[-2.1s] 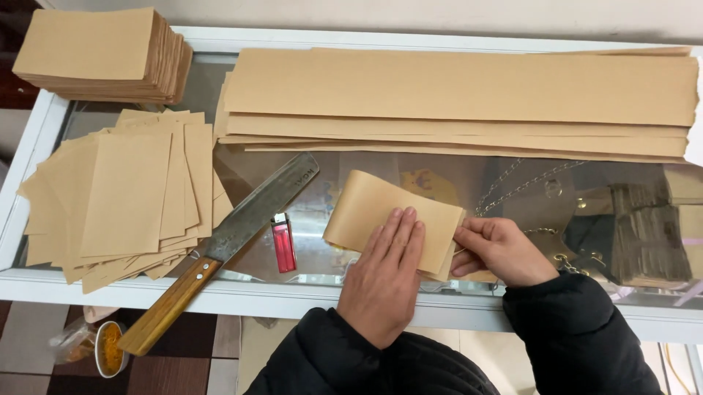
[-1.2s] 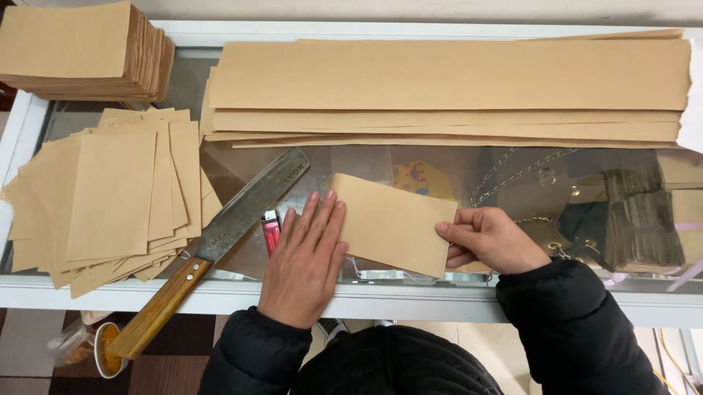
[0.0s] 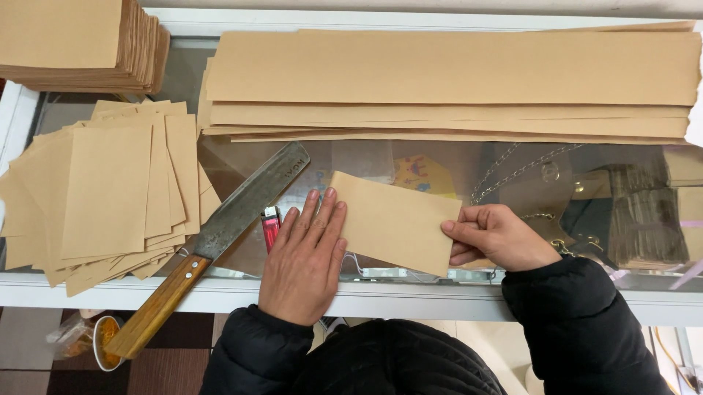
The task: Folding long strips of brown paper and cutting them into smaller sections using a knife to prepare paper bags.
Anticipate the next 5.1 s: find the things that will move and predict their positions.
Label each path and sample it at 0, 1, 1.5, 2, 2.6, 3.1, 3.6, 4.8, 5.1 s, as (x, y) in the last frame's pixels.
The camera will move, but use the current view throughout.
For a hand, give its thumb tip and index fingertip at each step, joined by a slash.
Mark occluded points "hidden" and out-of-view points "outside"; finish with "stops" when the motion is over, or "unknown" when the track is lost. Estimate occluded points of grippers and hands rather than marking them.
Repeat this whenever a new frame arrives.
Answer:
short folded brown paper: (393, 224) (436, 226) (428, 227) (429, 222) (430, 218) (431, 221) (429, 219) (420, 220) (431, 223)
red lighter: (271, 230) (271, 230) (271, 230) (271, 230) (315, 227) (365, 200) (372, 160) (316, 250) (315, 249)
left hand: (343, 242)/(343, 201) (396, 256)/(387, 210) (396, 256)/(388, 210) (378, 251)/(371, 205) (318, 240)/(314, 218) (368, 211)/(374, 194) (368, 169)/(369, 153) (319, 256)/(309, 211) (313, 250)/(304, 214)
right hand: (443, 225)/(447, 241) (487, 221)/(509, 239) (412, 227)/(421, 211) (394, 232)/(390, 203) (391, 241)/(384, 215) (388, 240)/(379, 216) (390, 235)/(380, 212) (405, 233)/(420, 185) (423, 239)/(459, 184)

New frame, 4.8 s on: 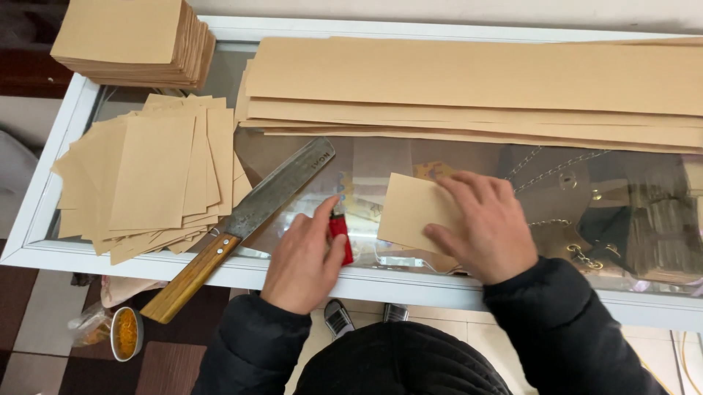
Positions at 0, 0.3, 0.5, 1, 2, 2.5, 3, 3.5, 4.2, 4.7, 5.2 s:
short folded brown paper: (437, 217) (447, 221) (455, 225) (406, 236) (459, 201) (474, 199) (458, 196) (429, 213) (470, 218) (442, 229) (459, 228)
knife with wooden handle: (242, 224) (242, 224) (242, 224) (242, 224) (255, 223) (283, 224) (289, 219) (352, 201) (321, 220) (361, 218) (326, 225)
left hand: (341, 243)/(334, 202) (334, 240)/(328, 206) (334, 241)/(325, 205) (365, 212)/(366, 216) (249, 251)/(228, 213) (285, 247)/(264, 215) (291, 242)/(270, 211) (356, 222)/(332, 193) (321, 247)/(301, 209) (364, 240)/(340, 205) (329, 251)/(307, 212)
right hand: (422, 229)/(438, 184) (439, 236)/(476, 186) (466, 223)/(485, 210) (418, 255)/(424, 255) (466, 199)/(460, 213) (481, 199)/(474, 211) (463, 198)/(462, 209) (432, 217)/(427, 227) (474, 221)/(469, 233) (448, 233)/(441, 243) (465, 232)/(459, 243)

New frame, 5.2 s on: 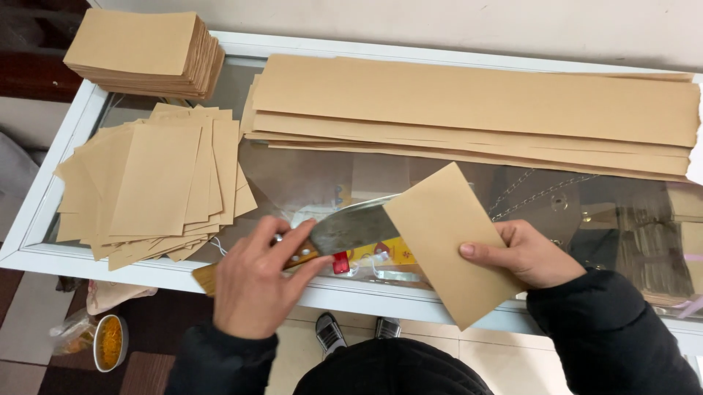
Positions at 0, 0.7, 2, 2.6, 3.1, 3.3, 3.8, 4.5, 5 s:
short folded brown paper: (456, 245) (431, 250) (442, 262) (429, 272) (435, 274) (438, 260) (401, 225) (165, 176) (136, 178)
knife with wooden handle: (327, 237) (357, 231) (327, 233) (350, 235) (310, 226) (277, 223) (264, 227) stops
left hand: (329, 264)/(309, 224) (363, 252)/(343, 216) (327, 260)/(309, 219) (347, 259)/(334, 220) (311, 255)/(291, 216) (281, 247)/(257, 213) (280, 249)/(251, 211) (151, 220)/(93, 176) (164, 231)/(155, 211)
right hand: (462, 249)/(455, 259) (440, 257)/(430, 263) (452, 268)/(447, 275) (439, 279)/(436, 283) (444, 278)/(443, 286) (446, 266)/(438, 273) (413, 226)/(396, 231) (364, 220)/(343, 222) (377, 194)/(365, 187)

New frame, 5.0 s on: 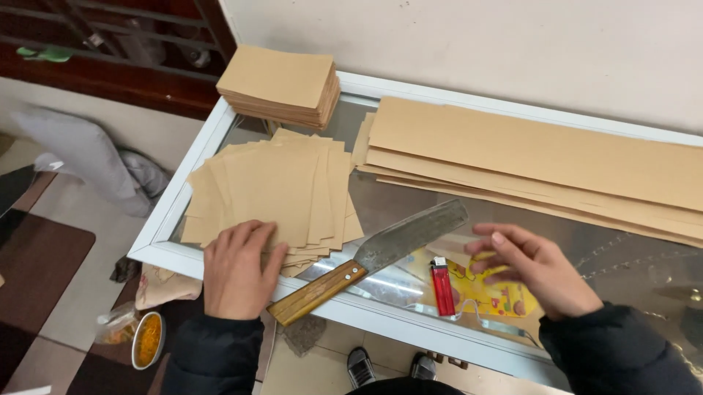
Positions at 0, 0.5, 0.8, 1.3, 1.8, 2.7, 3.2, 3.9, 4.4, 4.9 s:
knife with wooden handle: (371, 259) (380, 251) (388, 252) (545, 256) stops
long brown paper strip: (560, 155) (580, 161) (579, 161) (547, 218) (461, 263) (351, 245) (358, 246) (469, 279) (452, 282) (451, 284)
left hand: (283, 246)/(274, 226) (395, 283)/(388, 261) (418, 288)/(410, 267) (477, 267)/(423, 235) (407, 274)/(392, 256) (283, 219)/(254, 203) (260, 207)/(237, 193) (571, 329)/(625, 282) (607, 341)/(591, 289) (604, 340)/(595, 290)
right hand: (496, 242)/(474, 233) (507, 165)/(510, 162) (513, 168)/(519, 173) (512, 243)/(515, 252) (557, 272)/(565, 226) (562, 323)/(564, 295) (669, 320)/(686, 323) (642, 323)/(624, 313) (652, 309)/(636, 321) (641, 327)/(642, 330)

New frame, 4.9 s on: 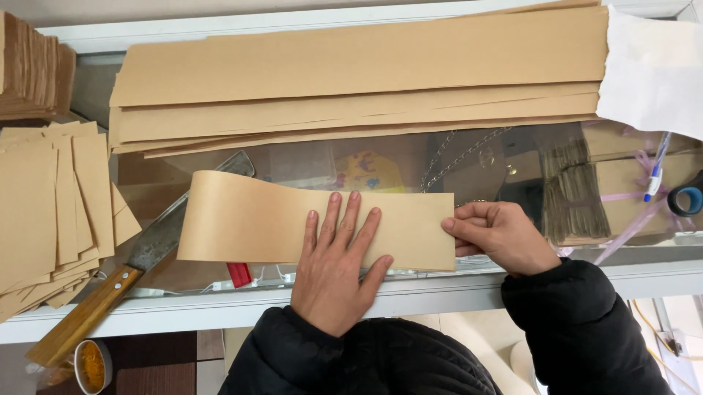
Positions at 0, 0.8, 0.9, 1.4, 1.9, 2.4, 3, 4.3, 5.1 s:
red lighter: (239, 273) (239, 273) (239, 273) (239, 273) (239, 273) (239, 273) (239, 273) (237, 262) (252, 225)
long brown paper strip: (319, 226) (319, 226) (318, 226) (426, 211) (434, 217) (437, 217) (416, 223) (411, 220) (419, 219)
left hand: (389, 256)/(376, 209) (391, 256)/(378, 209) (391, 256)/(378, 209) (334, 248)/(321, 204) (312, 260)/(310, 217) (310, 265)/(311, 221) (310, 267)/(309, 220) (244, 255)/(233, 234) (269, 228)/(261, 203)
right hand: (446, 223)/(451, 224) (447, 222)/(453, 224) (447, 222)/(453, 223) (548, 199)/(552, 207) (554, 202)/(559, 209) (557, 201)/(562, 209) (437, 197)/(435, 184) (304, 260)/(301, 232) (304, 263)/(301, 231)

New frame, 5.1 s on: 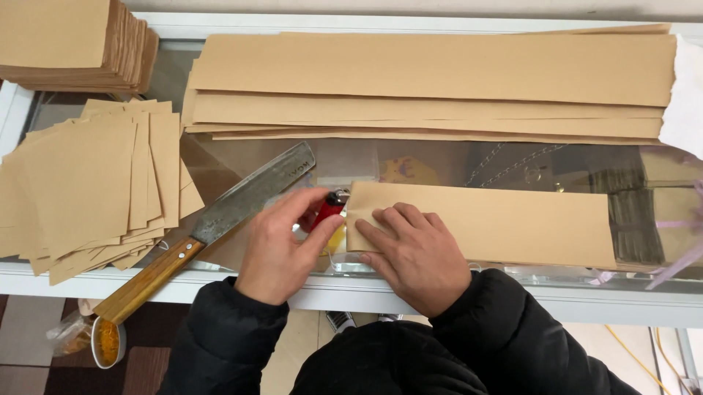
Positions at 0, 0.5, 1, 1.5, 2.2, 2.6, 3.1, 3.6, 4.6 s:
red lighter: (328, 211) (337, 209) (346, 189) (347, 169) (345, 234) (323, 246) (304, 240) (302, 250) hidden
long brown paper strip: (479, 225) (480, 223) (481, 222) (481, 223) (483, 225) (481, 228) (474, 224) (453, 237) (360, 314)
left hand: (340, 216)/(334, 192) (348, 221)/(348, 202) (345, 196)/(344, 192) (346, 175)/(341, 174) (341, 242)/(346, 227) (324, 256)/(323, 211) (301, 248)/(286, 203) (340, 241)/(316, 200) (250, 282)/(253, 278)
right hand: (360, 256)/(357, 225) (363, 255)/(358, 224) (360, 257)/(359, 223) (359, 257)/(360, 223) (363, 257)/(363, 225) (375, 249)/(370, 215) (428, 224)/(448, 178) (436, 229)/(444, 219) (353, 304)/(360, 303)

